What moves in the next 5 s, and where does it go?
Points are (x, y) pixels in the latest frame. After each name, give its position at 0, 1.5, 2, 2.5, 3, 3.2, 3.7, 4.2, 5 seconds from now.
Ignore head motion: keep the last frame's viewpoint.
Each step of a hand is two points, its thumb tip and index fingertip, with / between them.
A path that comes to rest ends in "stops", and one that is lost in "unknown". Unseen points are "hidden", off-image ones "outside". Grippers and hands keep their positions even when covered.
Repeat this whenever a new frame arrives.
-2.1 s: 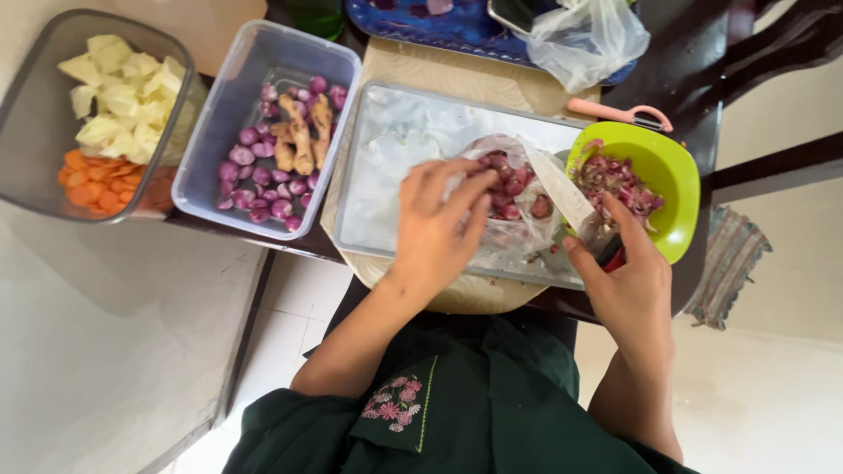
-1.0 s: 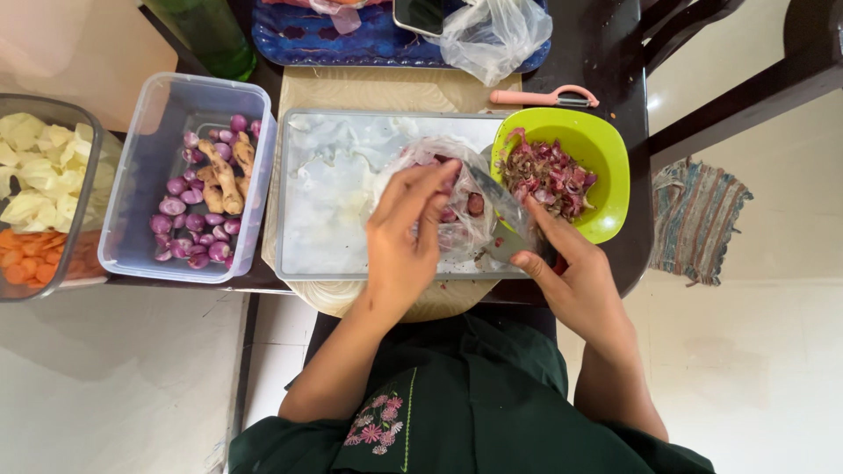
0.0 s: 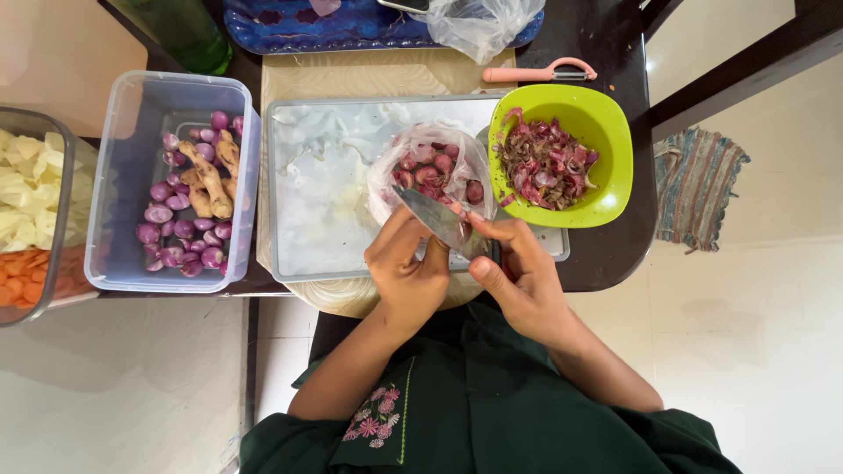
kitchen knife with red and black handle: (476, 242) (517, 217) (546, 197) (518, 228) (520, 227) (511, 233) (527, 218) (504, 229) (516, 221)
small purple shallot: (458, 213) (504, 194) (504, 192) (503, 193) (507, 196) (500, 201) (500, 202) (492, 197) (493, 200)
left hand: (449, 224)/(454, 205) (499, 206)/(497, 182) (499, 203)/(504, 180) (487, 206)/(504, 175) (497, 210)/(496, 188) (485, 210)/(501, 186) (497, 212)/(506, 188) (489, 212)/(491, 182) (494, 209)/(491, 186)
right hand: (477, 264)/(474, 227) (529, 240)/(519, 198) (550, 222)/(556, 172) (519, 252)/(520, 191) (525, 249)/(521, 196) (517, 257)/(514, 203) (551, 236)/(522, 196) (513, 251)/(506, 194) (537, 237)/(509, 198)

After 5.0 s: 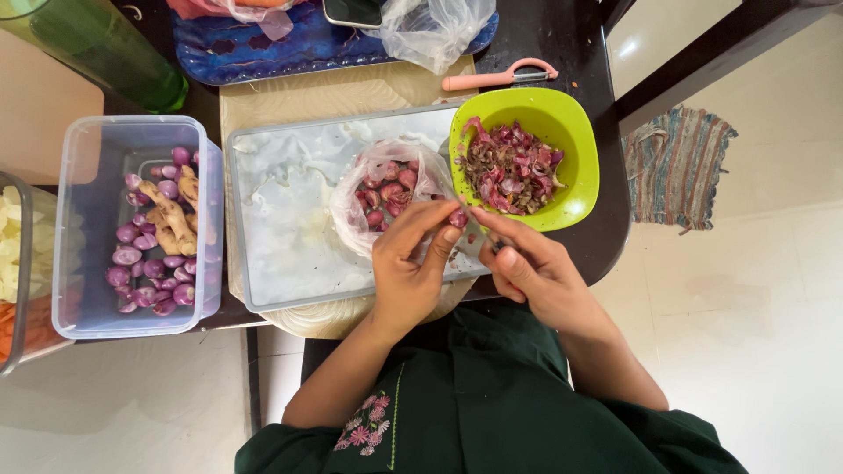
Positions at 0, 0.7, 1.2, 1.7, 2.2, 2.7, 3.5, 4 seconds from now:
kitchen knife with red and black handle: (482, 237) (474, 243) (496, 216) (477, 244) (503, 230) (508, 241) (530, 205) (486, 239)
small purple shallot: (457, 219) (459, 217) (462, 212) (470, 213) (478, 213) (480, 222) (476, 209) (479, 218)
left hand: (459, 227)/(454, 205) (457, 229)/(456, 204) (460, 225)/(455, 194) (465, 222)/(467, 203) (472, 224)/(471, 198) (471, 226)/(473, 205) (476, 224)/(471, 191) (478, 230)/(472, 209)
right hand: (503, 253)/(475, 214) (488, 266)/(474, 217) (516, 241)/(489, 196) (486, 268)/(488, 207) (519, 248)/(492, 204) (523, 249)/(494, 215) (543, 213)/(525, 173) (510, 262)/(491, 208)

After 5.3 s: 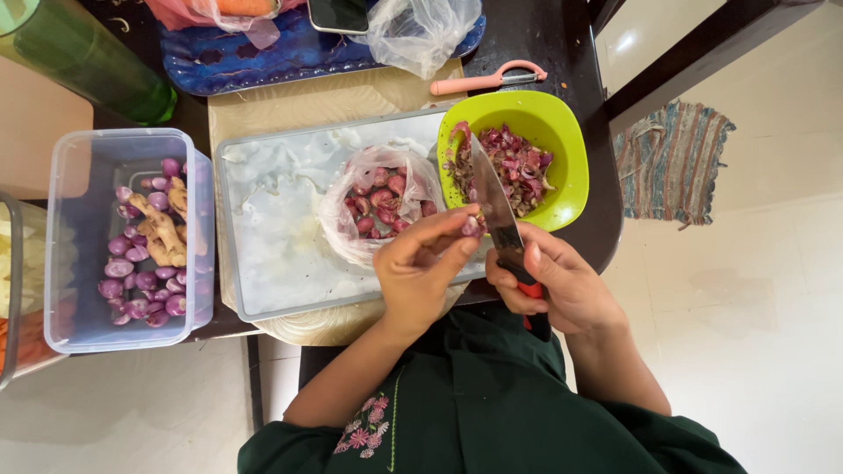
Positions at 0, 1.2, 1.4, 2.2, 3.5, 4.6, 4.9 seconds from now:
kitchen knife with red and black handle: (502, 225) (510, 227) (513, 231) (512, 224) (508, 223) (508, 214) (523, 202)
small purple shallot: (472, 226) (474, 219) (477, 217) (475, 213) (471, 211) (460, 214) (450, 219)
left hand: (471, 245)/(464, 219) (471, 230)/(469, 203) (472, 231)/(474, 209) (465, 225)/(472, 200) (465, 222)/(468, 194) (452, 225)/(458, 195) (448, 231)/(453, 198)
right hand: (536, 248)/(485, 235) (529, 240)/(504, 204) (529, 244)/(512, 193) (527, 236)/(506, 197) (523, 237)/(502, 196) (503, 238)/(514, 176) (523, 217)/(526, 187)

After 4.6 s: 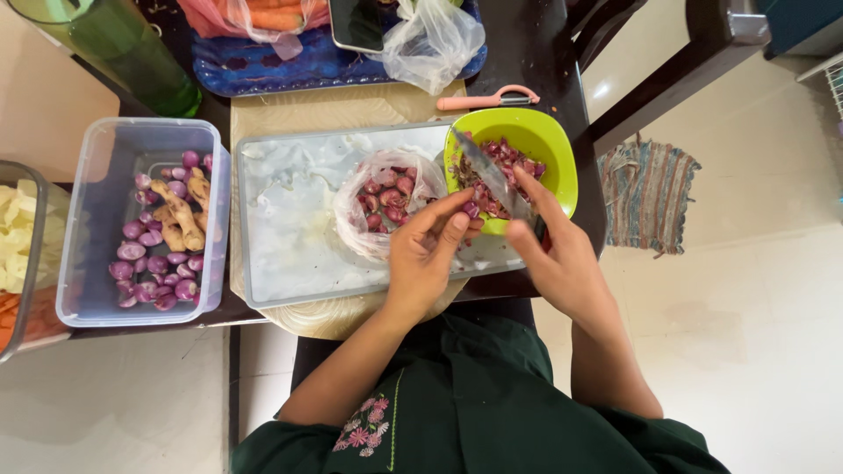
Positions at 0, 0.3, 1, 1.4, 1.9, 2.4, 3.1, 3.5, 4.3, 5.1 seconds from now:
kitchen knife with red and black handle: (516, 207) (525, 204) (490, 209) (487, 212) (506, 213) (453, 262) (453, 253) (424, 261) (457, 248) (537, 184)
small purple shallot: hidden hidden hidden hidden hidden (423, 222) (415, 252) (406, 234) (440, 244) (486, 220)
left hand: (463, 218)/(469, 193) (459, 224)/(463, 195) (288, 246)/(267, 224) (369, 226)/(368, 206) (393, 223)/(398, 196) (418, 243)/(412, 211) (411, 247)/(416, 244) (394, 235)/(410, 221) (426, 237)/(438, 223) (477, 229)/(488, 200)
right hand: (511, 228)/(522, 173) (525, 217)/(529, 190) (479, 225)/(500, 181) (475, 223)/(487, 182) (493, 227)/(509, 193) (459, 279)/(455, 218) (449, 248)/(439, 245) (433, 271)/(416, 222) (480, 263)/(461, 241) (543, 205)/(545, 166)

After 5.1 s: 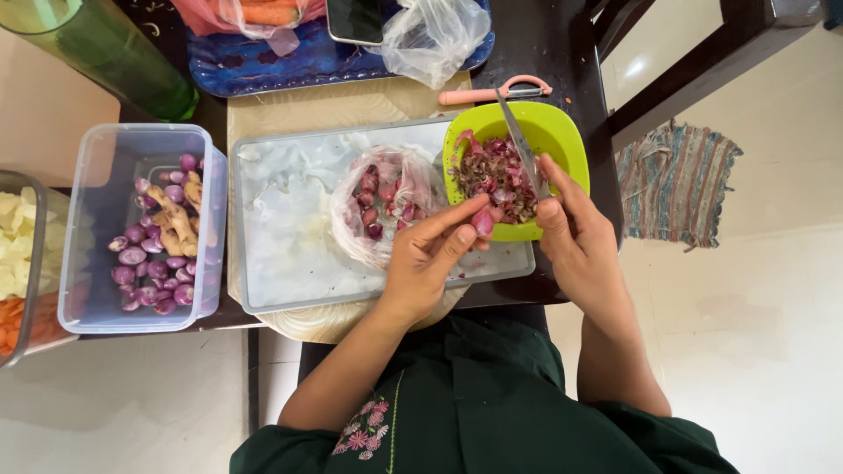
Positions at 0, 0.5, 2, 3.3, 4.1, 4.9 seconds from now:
kitchen knife with red and black handle: (537, 183) (498, 228) (525, 213) (468, 250) (517, 201) (451, 225)
small purple shallot: (482, 221) (477, 215) (466, 213) (443, 235) (427, 206) hidden
left hand: (471, 232)/(485, 200) (470, 229)/(469, 197) (462, 221)/(473, 194) (454, 243)/(435, 217) (429, 218)/(425, 193) (324, 228)/(314, 205)
right hand: (543, 205)/(547, 163) (512, 245)/(493, 209) (551, 219)/(513, 199) (485, 266)/(465, 226) (519, 210)/(524, 174) (459, 240)/(463, 189)

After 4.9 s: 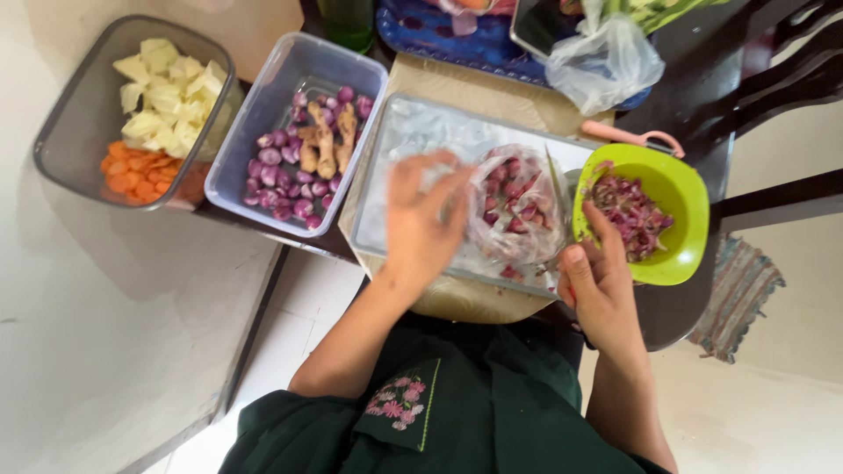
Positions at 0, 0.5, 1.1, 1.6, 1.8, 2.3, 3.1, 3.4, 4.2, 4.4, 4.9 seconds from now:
kitchen knife with red and black handle: (566, 233) (570, 241) (545, 266) (532, 270) (530, 270) (572, 251) (638, 240) (610, 245) (656, 248) (656, 241) (629, 253)
reddish-pink shallot: hidden hidden (540, 229) (532, 233) (534, 238) (552, 228) (612, 212) (618, 218) (627, 224) (618, 221) (609, 217)
left hand: (461, 192)/(469, 167) (509, 208)/(521, 182) (529, 242)/(539, 211) (521, 242)/(536, 216) (521, 247)/(535, 227) (537, 239)/(554, 208) (603, 224)/(613, 187) (603, 229)/(617, 206) (615, 230)/(637, 204) (619, 232)/(629, 200) (604, 227)/(609, 199)
right hand: (575, 248)/(587, 205) (574, 255)/(580, 213) (557, 286)/(556, 223) (533, 290)/(542, 238) (534, 294)/(544, 247) (599, 264)/(564, 252) (646, 258)/(662, 209) (613, 268)/(624, 227) (694, 258)/(646, 225) (685, 256)/(641, 234) (640, 269)/(645, 219)

